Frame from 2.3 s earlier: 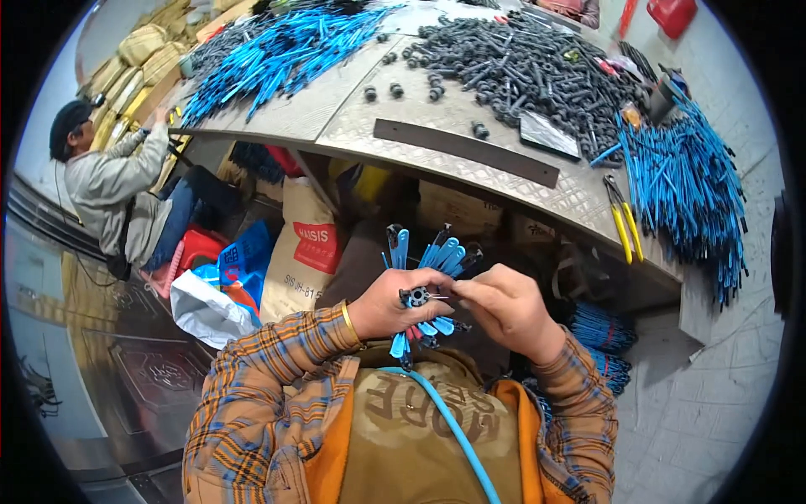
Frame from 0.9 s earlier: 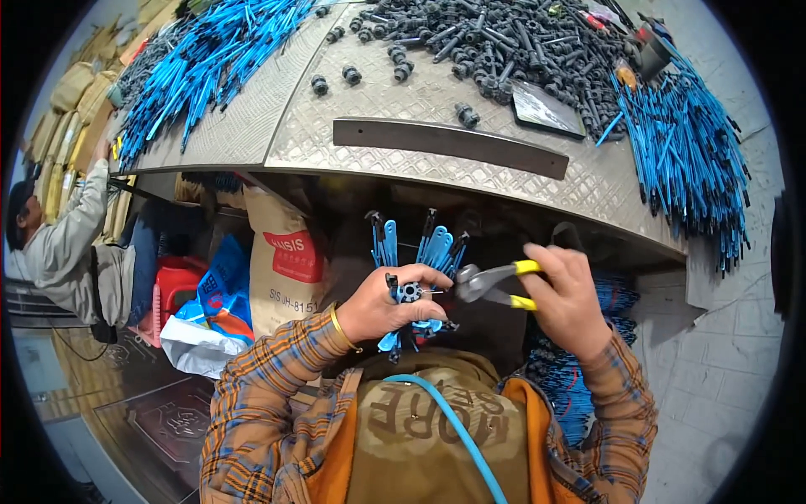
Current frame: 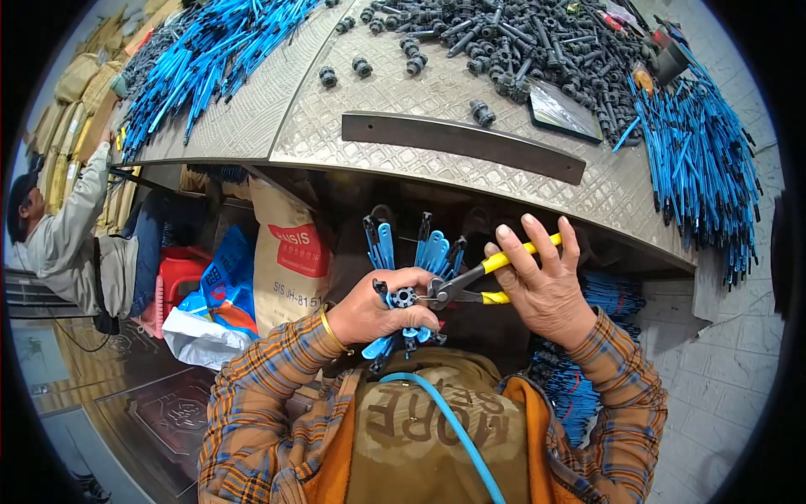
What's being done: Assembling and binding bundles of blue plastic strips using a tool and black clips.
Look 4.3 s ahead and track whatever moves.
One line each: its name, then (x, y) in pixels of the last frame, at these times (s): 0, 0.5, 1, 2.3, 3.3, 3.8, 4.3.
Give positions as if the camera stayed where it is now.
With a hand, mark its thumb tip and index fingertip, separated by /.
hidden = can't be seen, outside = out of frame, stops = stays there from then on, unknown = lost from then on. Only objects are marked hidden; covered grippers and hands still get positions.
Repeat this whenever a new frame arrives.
blue umbrella rib assembly with hub: (409, 283) (408, 289) (417, 290) (416, 304) (420, 304) (413, 302) (414, 295)
yellow-handled pliers: (485, 280) (470, 287) (482, 340) (475, 354) (491, 339) (476, 337) (473, 352)
left hand: (435, 324)/(439, 297) (436, 330)/(441, 307) (431, 342)/(446, 305) (431, 350)/(440, 319) (431, 359)/(455, 321) (425, 353)/(447, 317) (426, 338)/(445, 317)
right hand: (505, 272)/(493, 251) (497, 277)/(488, 260) (492, 346)/(499, 358) (504, 389)/(470, 378) (502, 350)/(497, 363) (485, 352)/(486, 365) (485, 347)/(484, 356)

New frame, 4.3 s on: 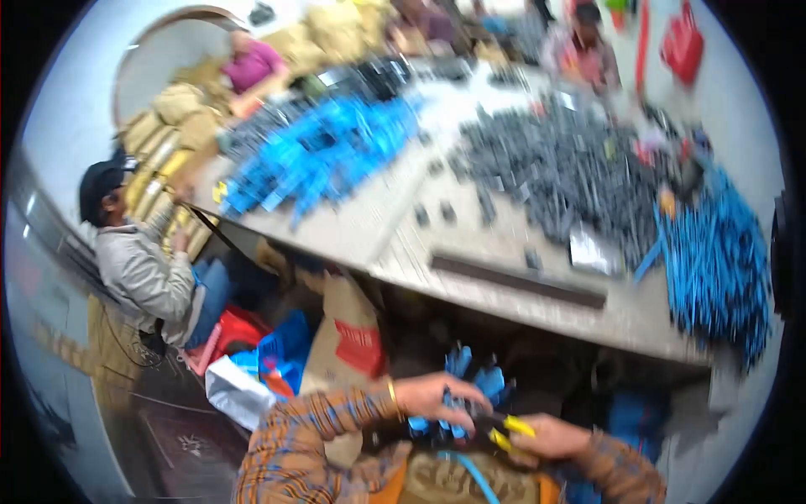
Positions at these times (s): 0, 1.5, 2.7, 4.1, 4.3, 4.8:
blue umbrella rib assembly with hub: (463, 393) (478, 322) (381, 205) (372, 214) stops
yellow-handled pliers: (504, 430) (655, 328) stops
bunch of blue ribs with black tips: hidden hidden hidden hidden (742, 188) (748, 154)
left hand: (467, 427)/(484, 412) (319, 325)/(344, 268) (359, 260)/(352, 218) (447, 261)/(446, 231) (432, 270)/(429, 240) (420, 290)/(424, 261)
right hand: (512, 440)/(510, 448) (472, 405)/(468, 381) (490, 197)/(486, 185) (749, 223)/(749, 222) (742, 201)/(741, 200) (759, 231)/(756, 242)

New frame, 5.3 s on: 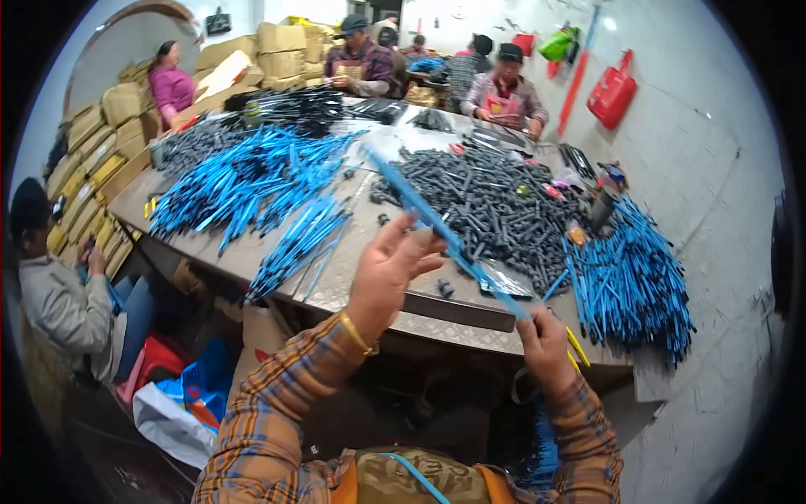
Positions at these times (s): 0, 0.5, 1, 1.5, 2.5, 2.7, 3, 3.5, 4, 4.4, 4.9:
bunch of blue ribs with black tips: (441, 229) (414, 288) (448, 307) (428, 378) (437, 324) (430, 330) (435, 363) (436, 344) (445, 292) (426, 290) (404, 324)
left hand: (423, 236)/(429, 222) (380, 268)/(379, 246) (427, 299)/(445, 297) (399, 377)/(429, 385) (426, 277)/(425, 257) (392, 311)/(396, 312) (372, 361)/(383, 371) (398, 346)/(420, 341) (465, 264)/(459, 234) (450, 267)/(448, 249) (379, 286)/(411, 276)
right hand: (523, 322)/(525, 326) (493, 354)/(495, 358) (500, 372)/(498, 368) (637, 225)/(644, 232) (507, 389)/(504, 402) (562, 328)/(558, 330) (674, 245)/(676, 243) (692, 240)/(692, 237) (600, 333)/(595, 322) (514, 371)/(508, 364) (486, 394)/(481, 366)

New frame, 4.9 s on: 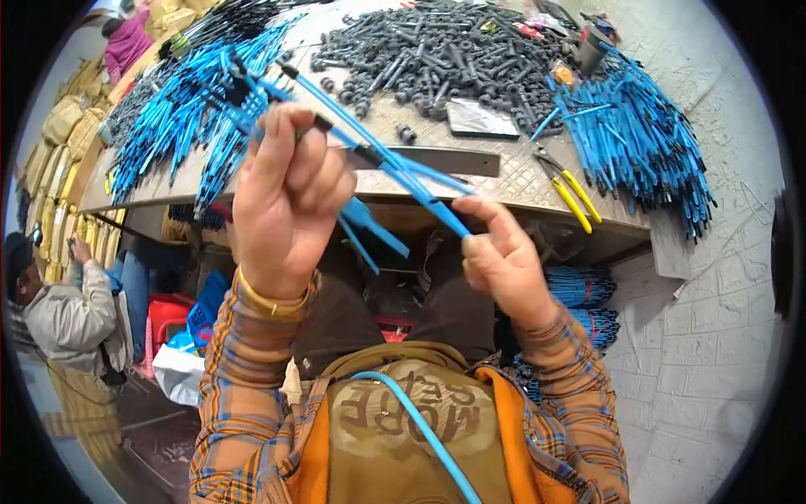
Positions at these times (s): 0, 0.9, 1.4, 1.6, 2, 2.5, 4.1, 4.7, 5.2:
bunch of blue ribs with black tips: (309, 164) (368, 231) (377, 215) (364, 147) (355, 135) (354, 194) (345, 234) (364, 151) (378, 162)
left hand: (261, 125)/(300, 100) (373, 261)/(399, 263) (377, 235)/(406, 219) (369, 129)/(380, 98) (381, 114)/(372, 105) (307, 134)/(348, 115) (345, 246)/(366, 239) (372, 126)/(376, 109) (368, 152)/(369, 122)
right hand: (466, 251)/(452, 213) (673, 114)/(673, 113) (681, 96)/(676, 106) (637, 132)/(622, 136) (490, 246)/(486, 239) (479, 259)/(456, 232) (573, 154)/(578, 159) (538, 206)/(531, 218) (497, 249)/(490, 252)

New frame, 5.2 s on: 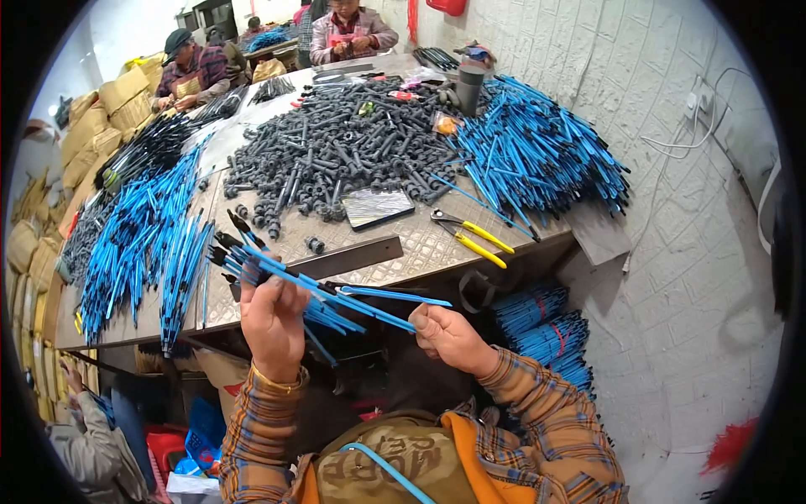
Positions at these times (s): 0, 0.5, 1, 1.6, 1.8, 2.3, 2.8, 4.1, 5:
bunch of blue ribs with black tips: (287, 290) (273, 334) (271, 277) (291, 312) (311, 315) (298, 356) (281, 319) (260, 409) (274, 404)
left hand: (277, 284)/(270, 258) (256, 344)/(248, 322) (287, 272)/(281, 254) (267, 293)/(266, 281) (244, 294)/(243, 278) (286, 376)/(297, 351) (286, 324)/(294, 291) (274, 412)/(290, 414) (266, 400)/(302, 411)
right hand: (417, 322)/(413, 327) (511, 226)/(517, 219) (397, 360)/(401, 363) (412, 342)/(403, 322) (392, 355)/(378, 333) (483, 190)/(487, 197) (471, 182)/(472, 185) (325, 396)/(290, 344) (321, 360)/(267, 351)

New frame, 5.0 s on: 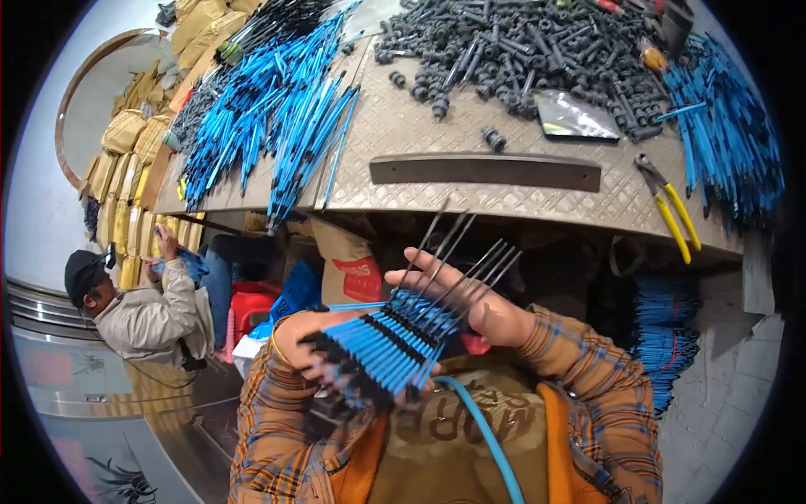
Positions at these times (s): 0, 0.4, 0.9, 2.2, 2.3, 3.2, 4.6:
bunch of blue ribs with black tips: (384, 338) (433, 228) (434, 208) (446, 213) (447, 214) (454, 218) (447, 214)
thin metal wire: hidden hidden (567, 111) (461, 185) (462, 184) (456, 203) hidden
left hand: (374, 326)/(413, 349) (428, 281)/(458, 241) (447, 243)/(464, 219) (464, 230)/(480, 213) (465, 232)/(481, 215) (472, 245)/(488, 228) (462, 238)/(479, 225)
right hand: (467, 310)/(397, 266) (550, 119)/(551, 109) (573, 111)/(577, 109) (503, 202)/(482, 183) (507, 202)/(483, 187) (496, 219)/(482, 205) (570, 110)/(576, 113)

